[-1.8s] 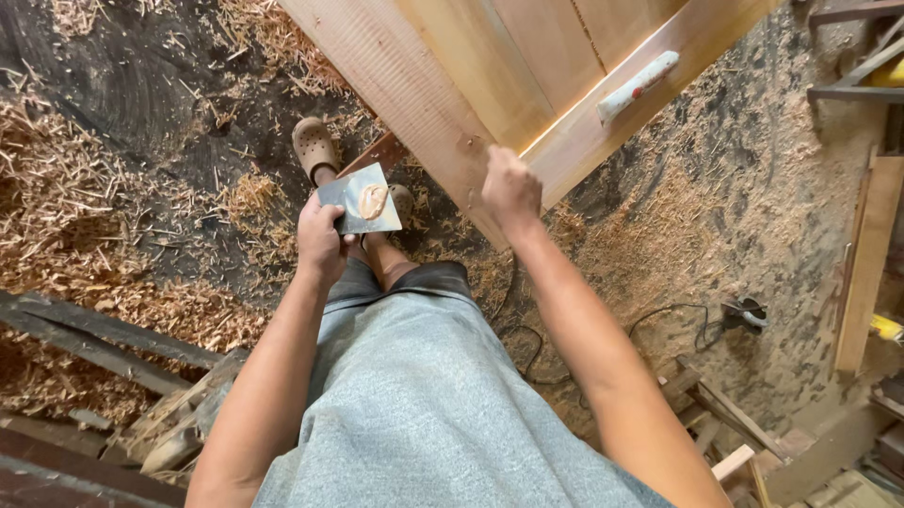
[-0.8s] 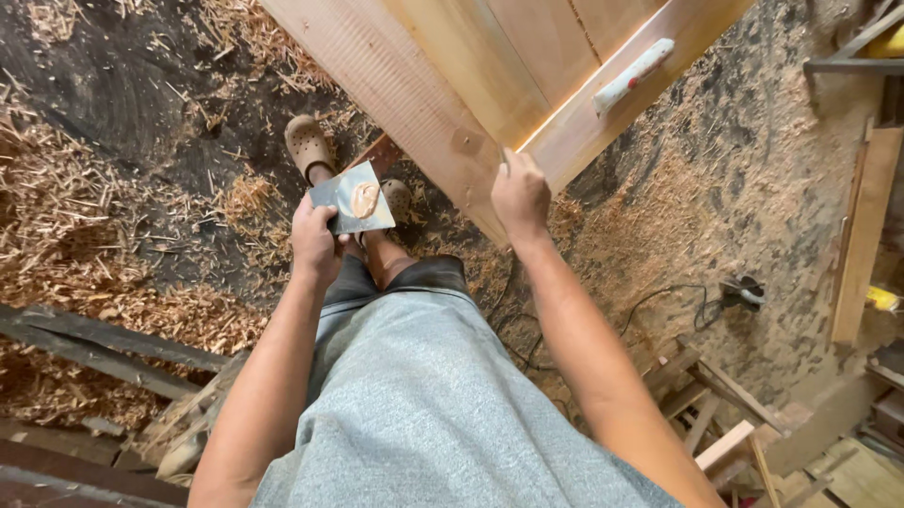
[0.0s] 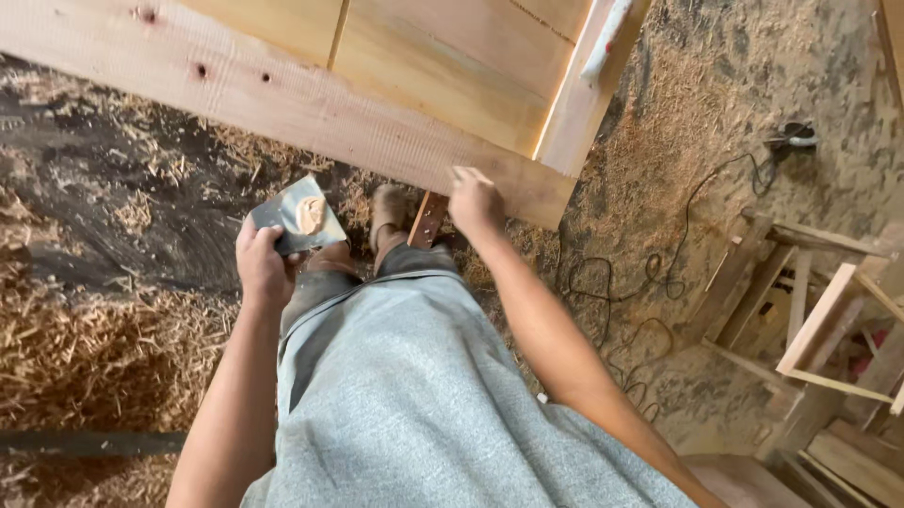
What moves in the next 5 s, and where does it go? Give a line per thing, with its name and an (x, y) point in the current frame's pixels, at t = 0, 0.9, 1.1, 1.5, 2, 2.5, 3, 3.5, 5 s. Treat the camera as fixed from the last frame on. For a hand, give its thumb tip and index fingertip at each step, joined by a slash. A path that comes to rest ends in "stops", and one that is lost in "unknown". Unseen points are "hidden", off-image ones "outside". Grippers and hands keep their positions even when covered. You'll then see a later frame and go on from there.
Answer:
wide metal scraper with a blob of filler: (298, 217) (213, 181) (150, 173) (101, 158) (119, 136) (105, 142) (95, 136) (89, 135) (99, 105)
small metal putty scraper: (455, 175) (256, 68) (251, 95) (239, 69) (261, 120) (192, 62) (256, 118) (187, 80) (117, 136)
left hand: (276, 227)/(280, 204) (187, 197)/(185, 169) (123, 191)/(126, 167) (66, 165)/(74, 135) (88, 146)/(93, 117) (75, 150)/(82, 124) (65, 140)/(75, 115) (52, 142)/(65, 115) (52, 89)/(74, 71)
right hand: (458, 176)/(454, 169) (282, 83)/(260, 74) (260, 101)/(244, 83) (246, 71)/(250, 73) (272, 130)/(253, 110) (201, 73)/(204, 57) (267, 122)/(256, 115) (188, 97)/(185, 84) (159, 131)/(104, 133)

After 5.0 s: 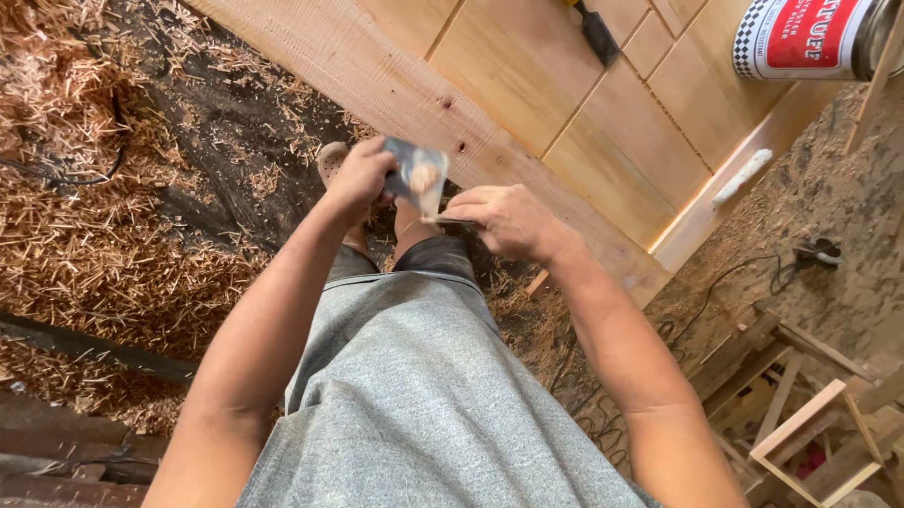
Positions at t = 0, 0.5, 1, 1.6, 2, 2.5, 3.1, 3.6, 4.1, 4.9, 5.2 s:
wide metal scraper with a blob of filler: (414, 174) (366, 161) (351, 188) (340, 182) (327, 188) (363, 164) (383, 135) (327, 151) (213, 124) (215, 56) (200, 36)
small metal putty scraper: (455, 222) (461, 184) (419, 133) (426, 148) (420, 87) (411, 172) (455, 193) (439, 183) (385, 88) (299, 87) (246, 82)
left hand: (391, 158)/(404, 145) (344, 161)/(350, 135) (331, 188)/(340, 172) (319, 186)/(328, 168) (306, 191)/(313, 173) (340, 173)/(345, 151) (363, 139)/(369, 115) (302, 155)/(312, 134) (184, 123)/(198, 102) (190, 54)/(200, 30) (165, 37)/(172, 16)
right hand: (483, 225)/(449, 218) (465, 199)/(452, 177) (412, 151)/(414, 145) (448, 152)/(438, 135) (428, 99)/(420, 99) (413, 189)/(411, 169) (476, 196)/(453, 186) (456, 199)/(444, 190) (386, 94)/(383, 92) (303, 105)/(288, 83) (273, 81)/(237, 69)

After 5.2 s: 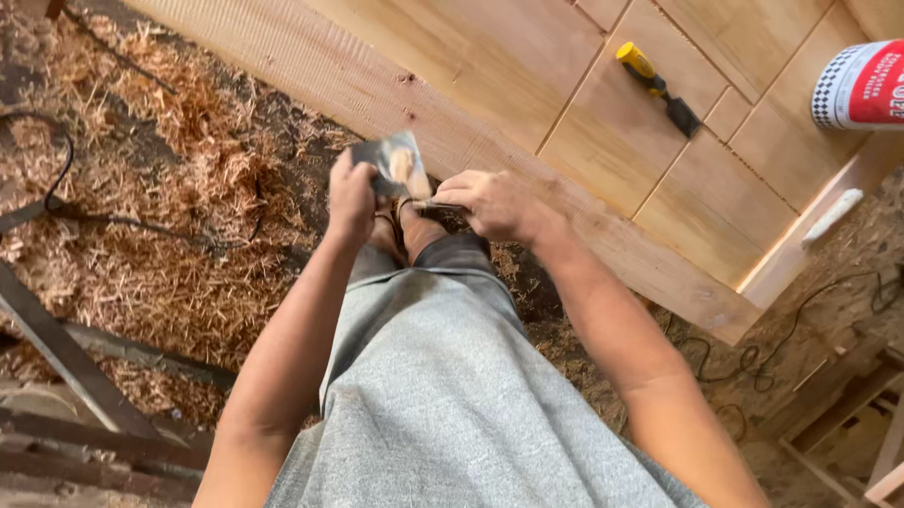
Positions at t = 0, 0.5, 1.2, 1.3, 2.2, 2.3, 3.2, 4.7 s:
wide metal scraper with a blob of filler: (390, 167) (322, 149) (261, 123) (261, 120) (272, 123) (274, 127) (269, 156) outside
small metal putty scraper: (441, 207) (413, 74) (414, 82) (416, 77) (345, 117) (388, 144) (433, 112) outside
left hand: (369, 172)/(372, 156) (303, 157)/(306, 134) (238, 123)/(247, 104) (239, 122)/(248, 106) (248, 120)/(262, 103) (254, 123)/(265, 107) (247, 158)/(250, 136) outside
right hand: (459, 205)/(435, 200) (422, 83)/(412, 70) (419, 101)/(409, 92) (430, 88)/(424, 80) (358, 117)/(349, 115) (396, 145)/(383, 135) (440, 134)/(431, 127) outside

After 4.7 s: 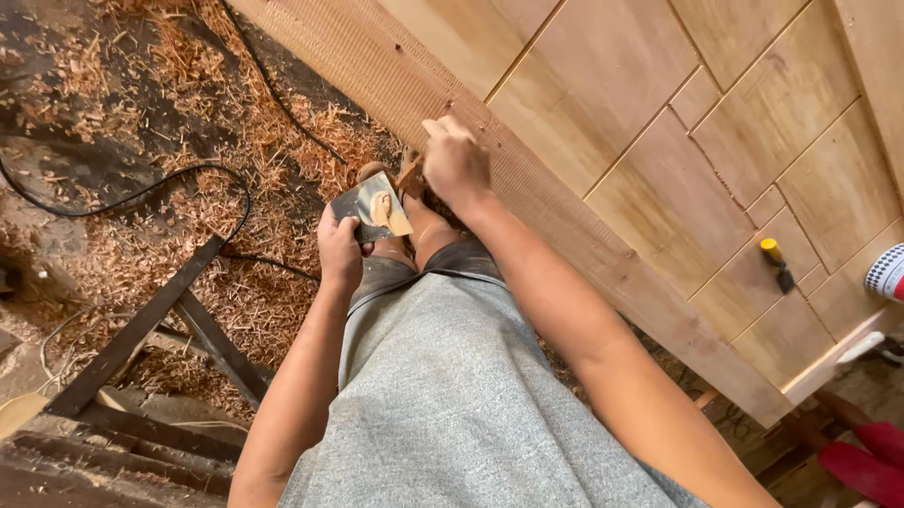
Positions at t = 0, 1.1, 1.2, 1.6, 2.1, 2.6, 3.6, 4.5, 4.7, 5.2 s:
wide metal scraper with a blob of filler: (370, 209) (303, 131) (284, 122) (284, 112) (301, 101) (313, 111) (300, 112) (309, 109) stops
small metal putty scraper: (431, 130) (426, 152) (458, 136) (473, 184) (426, 89) (477, 155) (493, 179) (487, 144) (487, 145) (477, 128)
left hand: (353, 220)/(357, 202) (277, 134)/(288, 117) (261, 119)/(274, 103) (261, 102)/(275, 92) (278, 95)/(292, 84) (289, 103)/(301, 95) (281, 99)/(295, 90) (286, 99)/(300, 93) (288, 102)/(302, 95) (293, 97)/(305, 90)
right hand: (439, 139)/(426, 126) (441, 149)/(427, 148) (455, 148)/(451, 136) (468, 184)/(467, 179) (425, 104)/(423, 89) (476, 162)/(472, 142) (500, 180)/(499, 164) (494, 148)/(491, 133) (485, 151)/(483, 133) (490, 151)/(496, 135)

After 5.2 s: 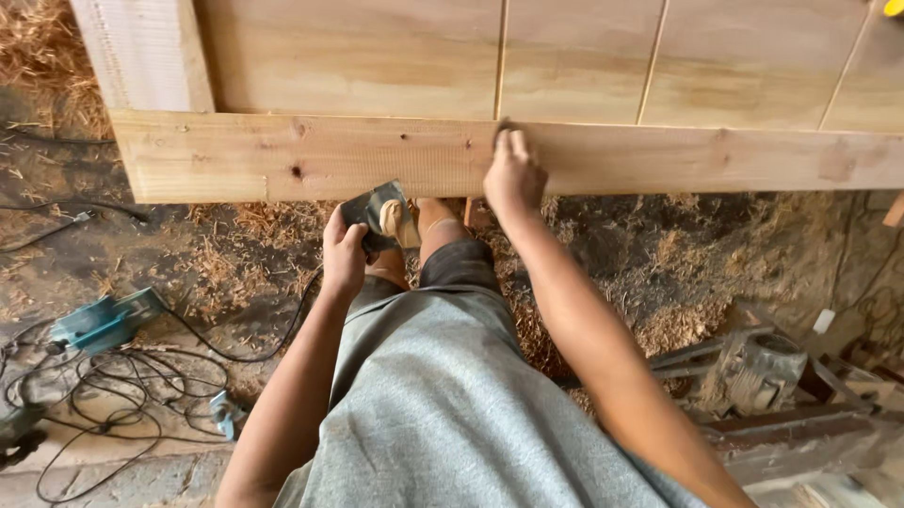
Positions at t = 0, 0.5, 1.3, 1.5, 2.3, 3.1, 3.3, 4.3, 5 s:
wide metal scraper with a blob of filler: (380, 219) (367, 220) (366, 221) (364, 223) (343, 232) (306, 226) (293, 225) (250, 242) (257, 278)
small metal putty scraper: (504, 133) (474, 181) (475, 179) (518, 138) (476, 163) (343, 215) (362, 220) (298, 188) (288, 182)
left hand: (363, 224)/(366, 212) (349, 229)/(353, 213) (348, 232)/(351, 215) (347, 232)/(350, 218) (326, 242)/(328, 225) (294, 243)/(288, 223) (279, 239)/(274, 219) (235, 257)/(232, 239) (237, 286)/(239, 268)
right hand: (527, 144)/(523, 126) (486, 184)/(472, 168) (488, 176)/(478, 168) (517, 153)/(515, 145) (478, 164)/(465, 154) (357, 231)/(348, 223) (366, 223)/(347, 218) (319, 173)/(301, 181) (306, 189)/(299, 180)

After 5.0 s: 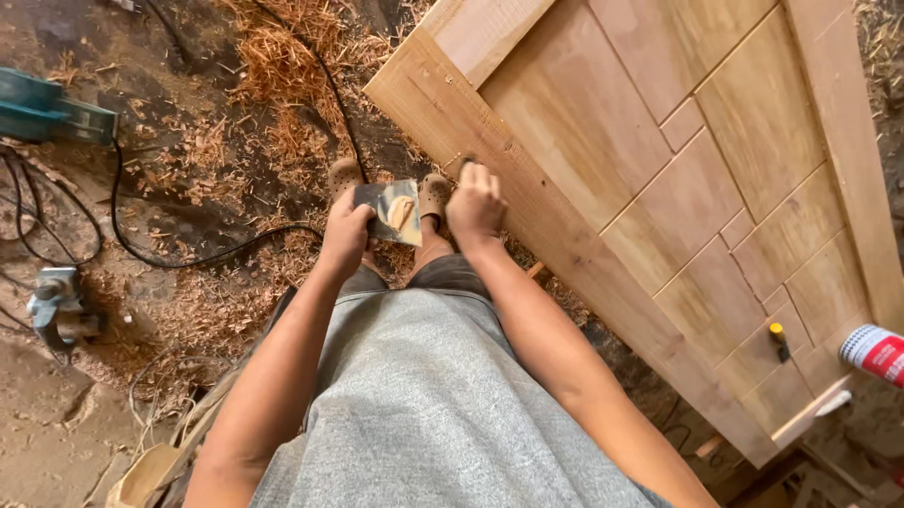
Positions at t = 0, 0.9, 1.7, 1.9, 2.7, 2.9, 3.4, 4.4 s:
wide metal scraper with a blob of filler: (388, 212) (386, 210) (377, 213) (382, 212) (411, 190) (439, 195) (430, 191) (383, 212)
small metal putty scraper: (466, 165) (512, 173) (484, 174) (490, 207) (458, 219) (442, 223) (521, 158) (453, 77)
left hand: (369, 205)/(380, 193) (367, 202)/(380, 190) (360, 208)/(370, 195) (366, 209)/(375, 199) (389, 190)/(403, 174) (418, 187)/(431, 174) (409, 186)/(421, 172) (364, 212)/(376, 198)
right hand: (479, 180)/(472, 169) (512, 175)/(511, 168) (495, 177)/(484, 166) (501, 219)/(482, 204) (471, 223)/(453, 209) (462, 231)/(447, 216) (533, 160)/(519, 152) (468, 91)/(455, 78)

